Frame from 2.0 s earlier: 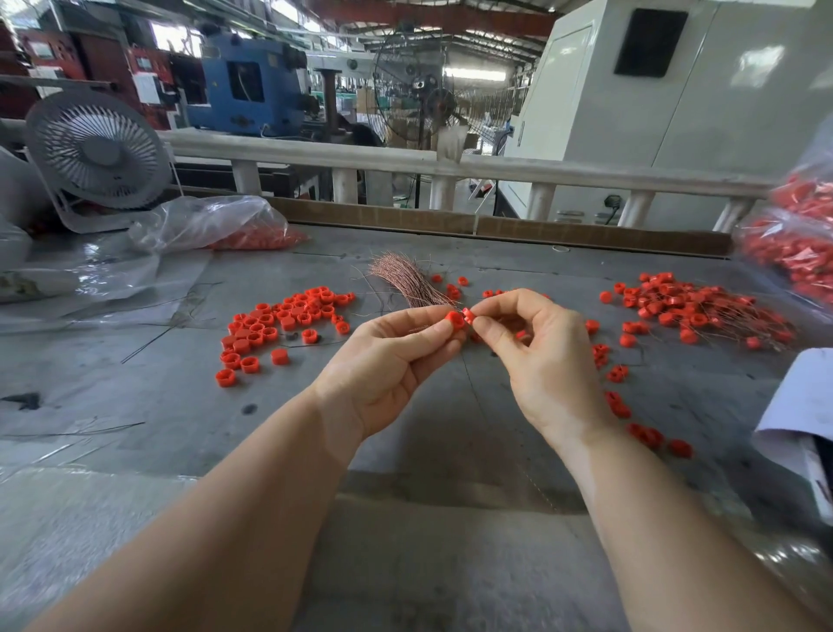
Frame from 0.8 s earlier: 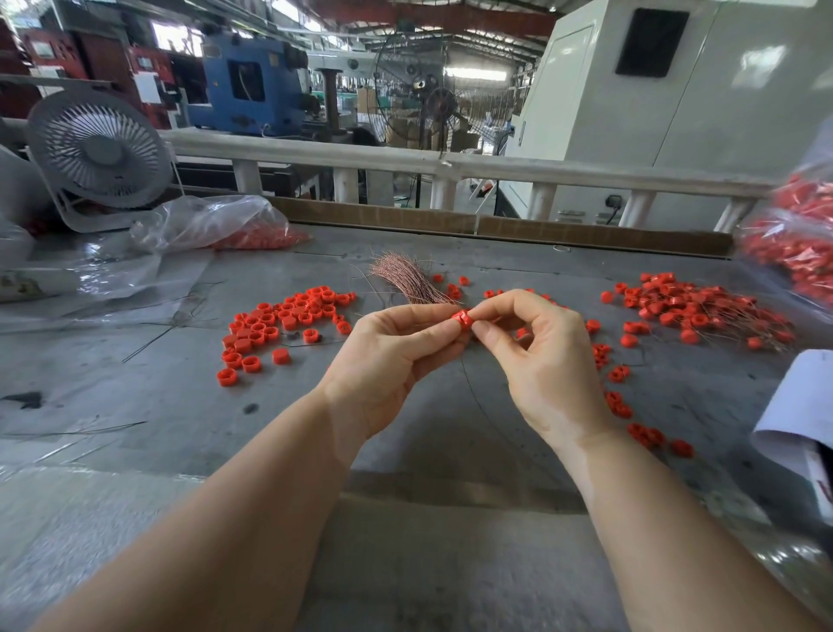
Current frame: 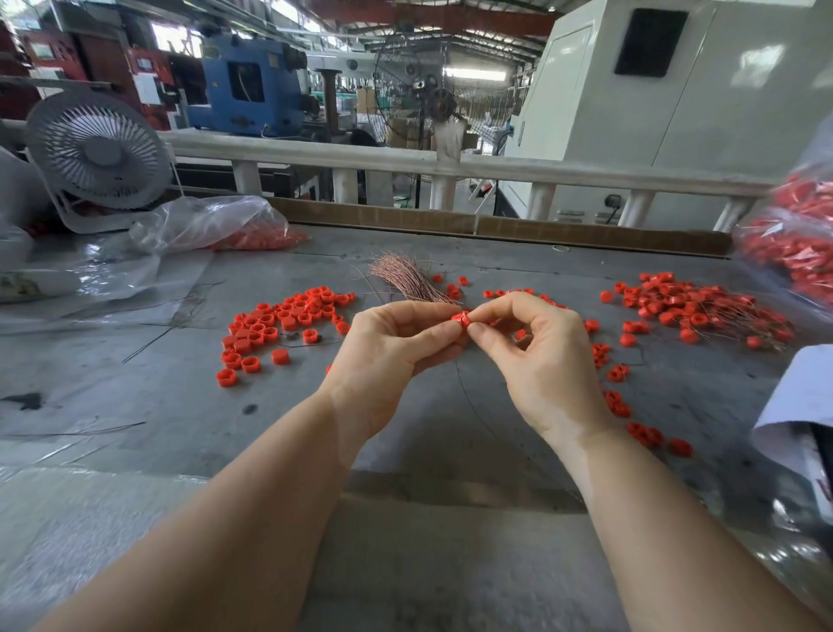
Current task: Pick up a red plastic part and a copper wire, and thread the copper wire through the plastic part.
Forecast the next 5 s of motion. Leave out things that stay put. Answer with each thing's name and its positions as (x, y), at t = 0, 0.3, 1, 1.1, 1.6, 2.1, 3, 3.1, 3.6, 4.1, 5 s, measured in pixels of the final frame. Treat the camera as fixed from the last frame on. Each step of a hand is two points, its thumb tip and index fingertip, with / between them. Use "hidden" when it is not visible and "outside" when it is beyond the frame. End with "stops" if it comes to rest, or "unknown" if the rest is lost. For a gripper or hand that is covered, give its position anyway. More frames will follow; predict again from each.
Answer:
thin copper wire: (474, 407) (473, 406) (475, 405) (474, 405) (474, 405) (474, 405) (486, 406) (488, 407) stops

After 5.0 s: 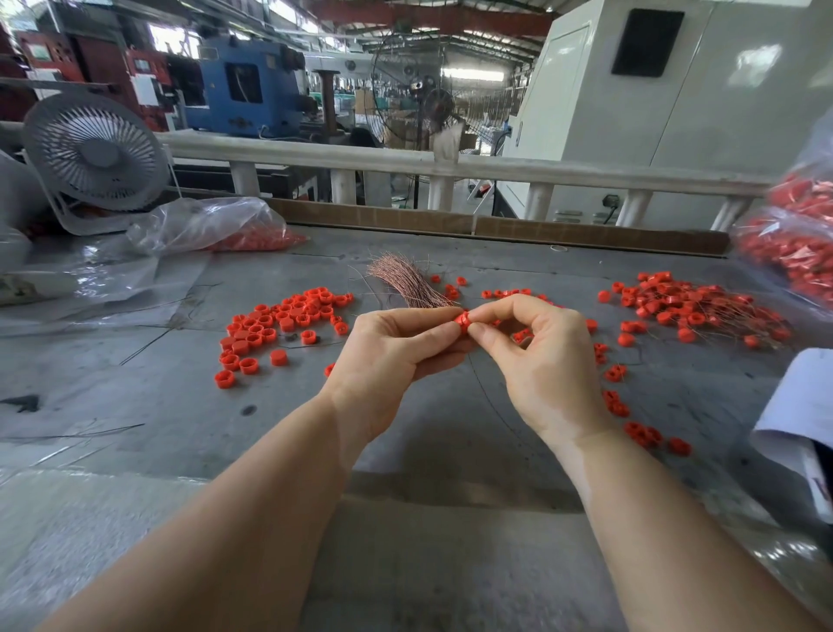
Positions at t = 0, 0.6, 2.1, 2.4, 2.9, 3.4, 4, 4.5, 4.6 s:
thin copper wire: (491, 407) (487, 405) (473, 408) (476, 407) (480, 406) (488, 400) hidden hidden hidden
left hand: (459, 329)/(471, 312) (459, 327)/(469, 306) (457, 327)/(467, 316) (455, 328)/(466, 317) (461, 327)/(467, 312) (462, 328)/(470, 313) (455, 328)/(464, 318) (448, 316)/(476, 326) (448, 315)/(476, 326)

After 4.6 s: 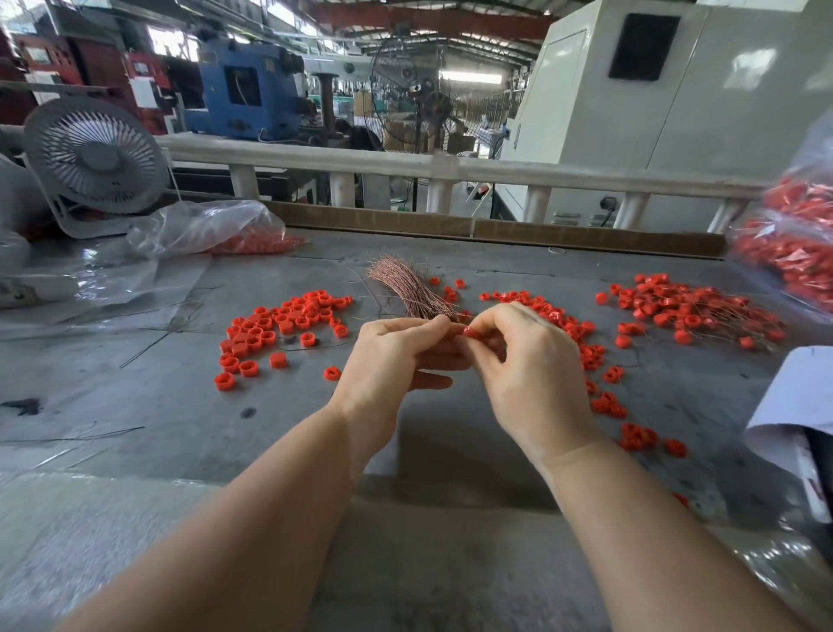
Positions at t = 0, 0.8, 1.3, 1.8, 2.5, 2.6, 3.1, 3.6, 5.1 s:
red plastic part: (469, 332) (473, 332) (468, 333) (462, 333) (457, 327) (456, 326) (453, 321) (445, 336) (459, 320)
thin copper wire: hidden (457, 340) (446, 334) (434, 329) (427, 331) (425, 333) (469, 316) (462, 324) hidden
left hand: (447, 317)/(475, 328) (454, 323)/(480, 334) (471, 331)/(469, 334) (457, 333)/(459, 320) (451, 339)/(441, 325) (451, 339)/(443, 325) (453, 322)/(462, 305) (441, 333)/(459, 324) (447, 313)/(466, 314)
right hand: (464, 337)/(472, 336) (467, 333)/(475, 336) (457, 344)/(471, 343) (458, 344)/(464, 304) (452, 342)/(461, 322) (451, 343)/(457, 323) (480, 324)/(469, 315) (472, 329)/(463, 326) (467, 320)/(460, 310)

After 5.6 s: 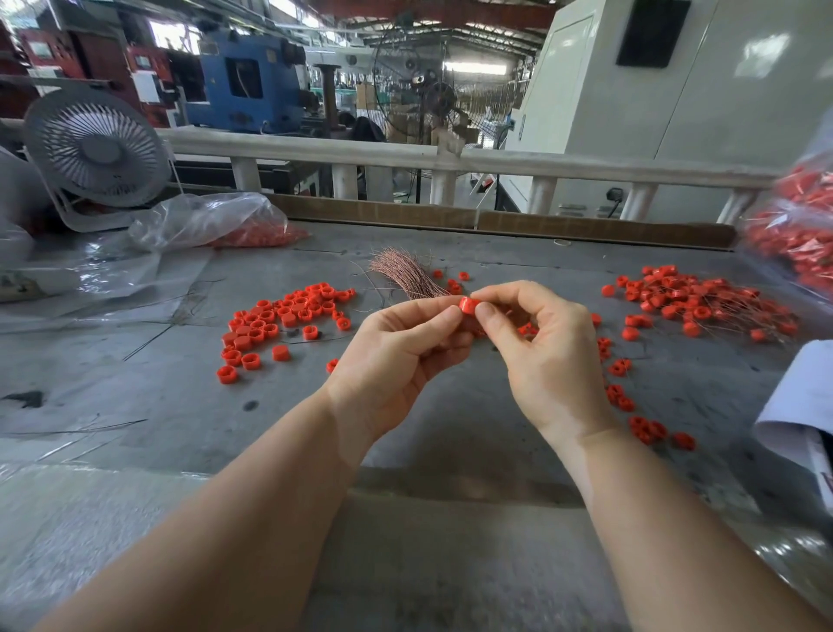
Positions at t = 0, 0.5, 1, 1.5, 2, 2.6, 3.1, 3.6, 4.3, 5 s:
thin copper wire: hidden hidden (479, 374) (474, 392) (487, 391) (464, 383) (466, 389) (469, 424) (473, 315) (467, 405)
left hand: (459, 313)/(477, 304) (462, 311)/(475, 305) (463, 317)/(470, 321) (460, 308)/(485, 296) (461, 313)/(479, 302) (462, 308)/(480, 303) (467, 319)/(472, 300) (468, 323)/(471, 304) (451, 301)/(469, 289) (456, 314)/(476, 300)
right hand: (476, 303)/(467, 299) (463, 312)/(468, 312) (461, 318)/(466, 327) (459, 315)/(471, 310) (468, 311)/(466, 309) (475, 305)/(468, 301) (482, 305)/(477, 311) (486, 312)/(475, 317) (483, 304)/(469, 298) (485, 302)/(475, 295)

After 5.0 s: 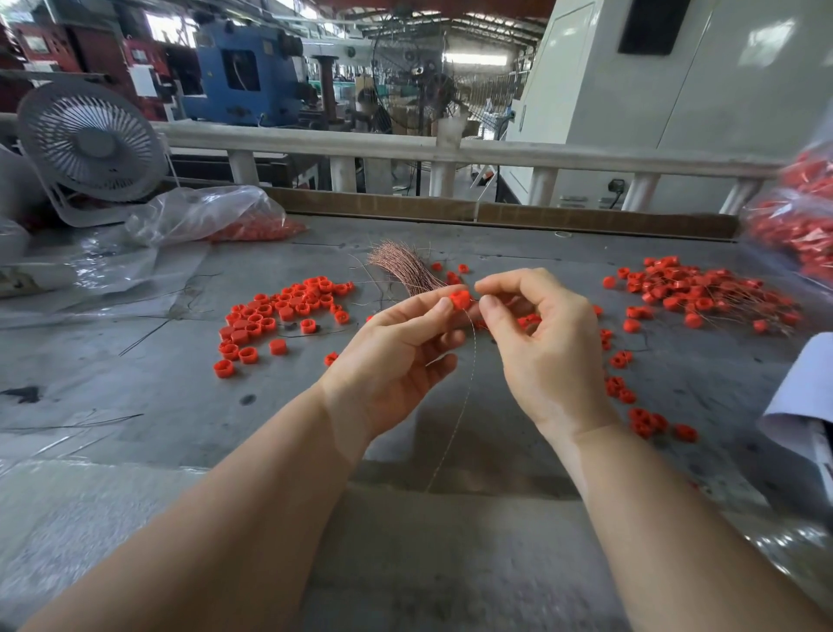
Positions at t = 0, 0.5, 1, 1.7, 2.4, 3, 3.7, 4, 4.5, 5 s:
thin copper wire: (466, 397) (397, 443) (449, 446) (524, 452) (478, 320) (482, 339) (487, 361) stops
left hand: (454, 305)/(474, 291) (461, 305)/(479, 303) (466, 309)/(477, 312) (461, 302)/(469, 320) (456, 312)/(465, 289) (467, 315)/(467, 291) (476, 318)/(476, 295) (474, 318)/(476, 299) (457, 315)/(472, 297) (460, 314)/(473, 294)
right hand: (484, 293)/(473, 286) (461, 314)/(455, 294) (467, 317)/(459, 294) (460, 311)/(461, 299) (473, 308)/(468, 288) (471, 298)/(468, 292) (484, 301)/(477, 299) (482, 303)/(475, 302) (470, 308)/(457, 291) (470, 309)/(459, 293)

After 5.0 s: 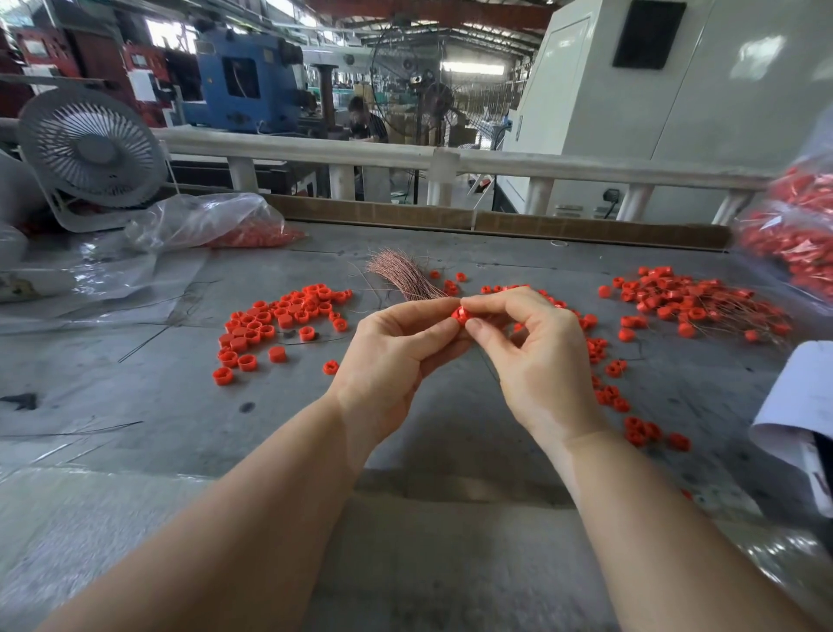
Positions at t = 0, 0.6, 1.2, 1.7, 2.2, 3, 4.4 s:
red plastic part: (461, 314) (459, 313) (459, 313) (461, 314) (462, 319) (463, 312) (475, 324)
thin copper wire: (489, 367) (487, 374) (489, 376) (487, 370) (487, 374) (490, 387) (451, 321)
left hand: (457, 323)/(471, 304) (454, 321)/(454, 297) (454, 321)/(462, 305) (454, 322)/(460, 305) (456, 328)/(462, 312) (457, 324)/(464, 304) (447, 312)/(478, 323)
right hand: (467, 318)/(457, 303) (462, 317)/(456, 305) (460, 315)/(460, 305) (461, 319)/(462, 307) (464, 324)/(458, 312) (461, 319)/(463, 302) (471, 327)/(472, 321)

